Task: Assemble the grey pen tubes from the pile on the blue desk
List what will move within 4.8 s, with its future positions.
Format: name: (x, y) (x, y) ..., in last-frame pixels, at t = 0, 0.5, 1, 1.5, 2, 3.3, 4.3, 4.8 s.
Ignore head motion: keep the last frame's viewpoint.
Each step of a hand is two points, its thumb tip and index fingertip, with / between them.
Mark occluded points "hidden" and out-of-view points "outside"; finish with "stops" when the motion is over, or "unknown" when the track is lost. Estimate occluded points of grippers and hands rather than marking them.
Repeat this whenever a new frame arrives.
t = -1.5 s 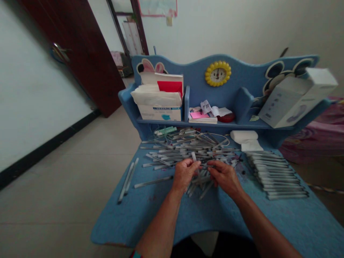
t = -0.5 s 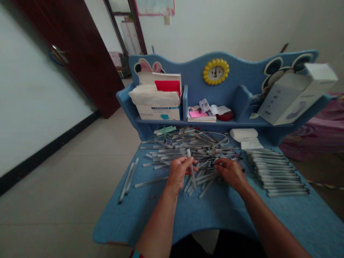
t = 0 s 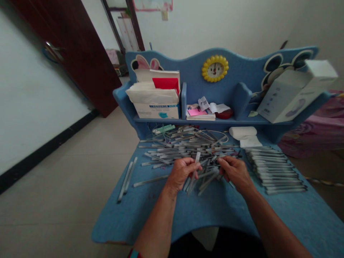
grey pen tube with clear cap: (195, 169) (214, 216) (212, 232) (201, 237) (188, 243) (190, 183) hidden hidden
grey pen tube with clear cap: (152, 180) (152, 180) (152, 180) (152, 180) (152, 180) (154, 183) (195, 203) (210, 179)
left hand: (200, 165)/(201, 170) (219, 221)/(219, 224) (217, 241)/(215, 248) outside (193, 248)/outside (160, 189)/(164, 187) (202, 201)/(203, 195) (206, 188)/(209, 177)
right hand: (219, 159)/(217, 165) (226, 205)/(230, 216) (224, 231)/(235, 246) unknown

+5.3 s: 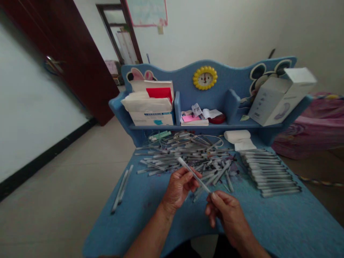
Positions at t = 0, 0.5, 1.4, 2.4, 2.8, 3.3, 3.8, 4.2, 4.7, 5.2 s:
grey pen tube with clear cap: (195, 176) (188, 175) (188, 175) (188, 176) (189, 178) (188, 176) (172, 168) (166, 166) (174, 172) (180, 177)
thin black ink refill: hidden hidden hidden hidden hidden (206, 194) (200, 188) (205, 188) (210, 187) hidden
left hand: (194, 173)/(194, 172) (186, 174)/(187, 172) (187, 174)/(188, 173) (188, 174)/(190, 175) (187, 174)/(188, 176) (186, 173)/(186, 175) (172, 167)/(172, 168) (165, 165)/(164, 165) (174, 167)/(174, 170) (182, 171)/(180, 176)
right hand: (211, 194)/(208, 205) (206, 190)/(201, 201) (206, 186)/(203, 198) (205, 190)/(204, 200) (204, 196)/(209, 199) (209, 195)/(211, 195) (212, 195)/(217, 191) (217, 196)/(222, 193) (221, 194)/(224, 190) (221, 173)/(223, 170)

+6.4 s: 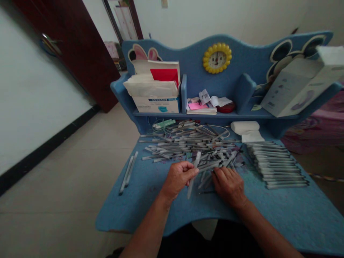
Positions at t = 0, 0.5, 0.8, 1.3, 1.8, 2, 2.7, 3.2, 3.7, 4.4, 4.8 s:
grey pen tube with clear cap: (193, 176) (203, 196) (208, 207) (192, 198) (178, 190) (173, 187) (183, 173) (180, 181) stops
grey pen tube with black end: (132, 168) (132, 168) (132, 168) (132, 168) (132, 168) (132, 168) (132, 168) (132, 168) (130, 173) (147, 178) (145, 179)
grey pen tube with black end: (126, 175) (126, 175) (126, 175) (126, 175) (126, 175) (126, 175) (126, 175) (126, 175) (125, 181) (140, 188) (136, 187)
left hand: (199, 171)/(196, 174) (210, 192)/(206, 195) (215, 205)/(212, 207) outside unknown
right hand: (215, 174)/(215, 173) (245, 175)/(249, 171) (230, 186)/(228, 181) outside (261, 212)/(262, 219) (234, 182)/(235, 178) (250, 187)/(252, 180) unknown

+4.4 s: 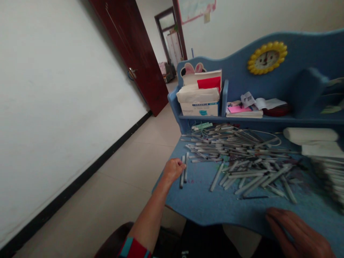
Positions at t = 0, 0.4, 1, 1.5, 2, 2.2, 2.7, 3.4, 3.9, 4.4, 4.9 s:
grey pen tube with black end: (187, 167) (186, 167) (188, 170) (236, 195) (239, 172) (241, 170) (236, 165) (222, 158) (237, 169) (247, 215) (250, 208)
left hand: (186, 166)/(183, 169) (186, 169)/(185, 170) (189, 172)/(188, 173) (235, 196)/(235, 195) (229, 173)/(234, 167) (232, 169)/(234, 165) (235, 152)/(239, 158) (214, 145)/(217, 149) (244, 162)/(243, 169) (267, 221)/(253, 224) (261, 219)/(248, 220)
right hand: (278, 228)/(265, 221) (277, 232)/(264, 226) (272, 223)/(261, 217) (254, 176)/(250, 175) (269, 180)/(269, 186) (264, 182)/(265, 191) (241, 180)/(245, 197) (291, 193)/(294, 193) (287, 184)/(285, 187) (269, 199)/(282, 225) (274, 201)/(274, 219)

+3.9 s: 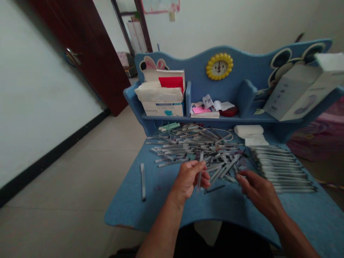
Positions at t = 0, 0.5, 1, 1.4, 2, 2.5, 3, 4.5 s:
grey pen tube with black end: (200, 172) (208, 217) (210, 208) (209, 206) (207, 191) (205, 191) (206, 193) (204, 199)
left hand: (205, 163)/(205, 170) (225, 216)/(215, 223) (220, 216)/(211, 220) (222, 214)/(213, 216) (217, 195)/(212, 198) (215, 193)/(211, 197) (216, 195)/(212, 200) (215, 202)/(211, 205)
right hand: (238, 177)/(237, 179) (226, 195)/(236, 215) (229, 195)/(230, 211) (227, 201)/(229, 213) (225, 182)/(224, 186) (223, 180)/(224, 186) (222, 181)/(222, 184) (223, 187)/(226, 185)

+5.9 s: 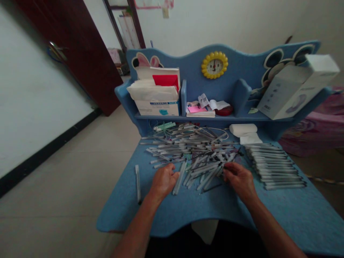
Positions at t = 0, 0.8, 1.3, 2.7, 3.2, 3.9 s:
grey pen tube with black end: (138, 184) (138, 187) (144, 198) outside (199, 201) (200, 178)
left hand: (178, 173)/(176, 171) (138, 181)/(135, 186) (150, 185)/(149, 189) (189, 242)/outside (200, 180)/(201, 188) (195, 166)/(196, 172)
right hand: (223, 169)/(223, 167) (244, 176)/(246, 175) (243, 185)/(243, 181) (247, 218)/(251, 224) (228, 165)/(225, 160) (209, 194)/(207, 205)

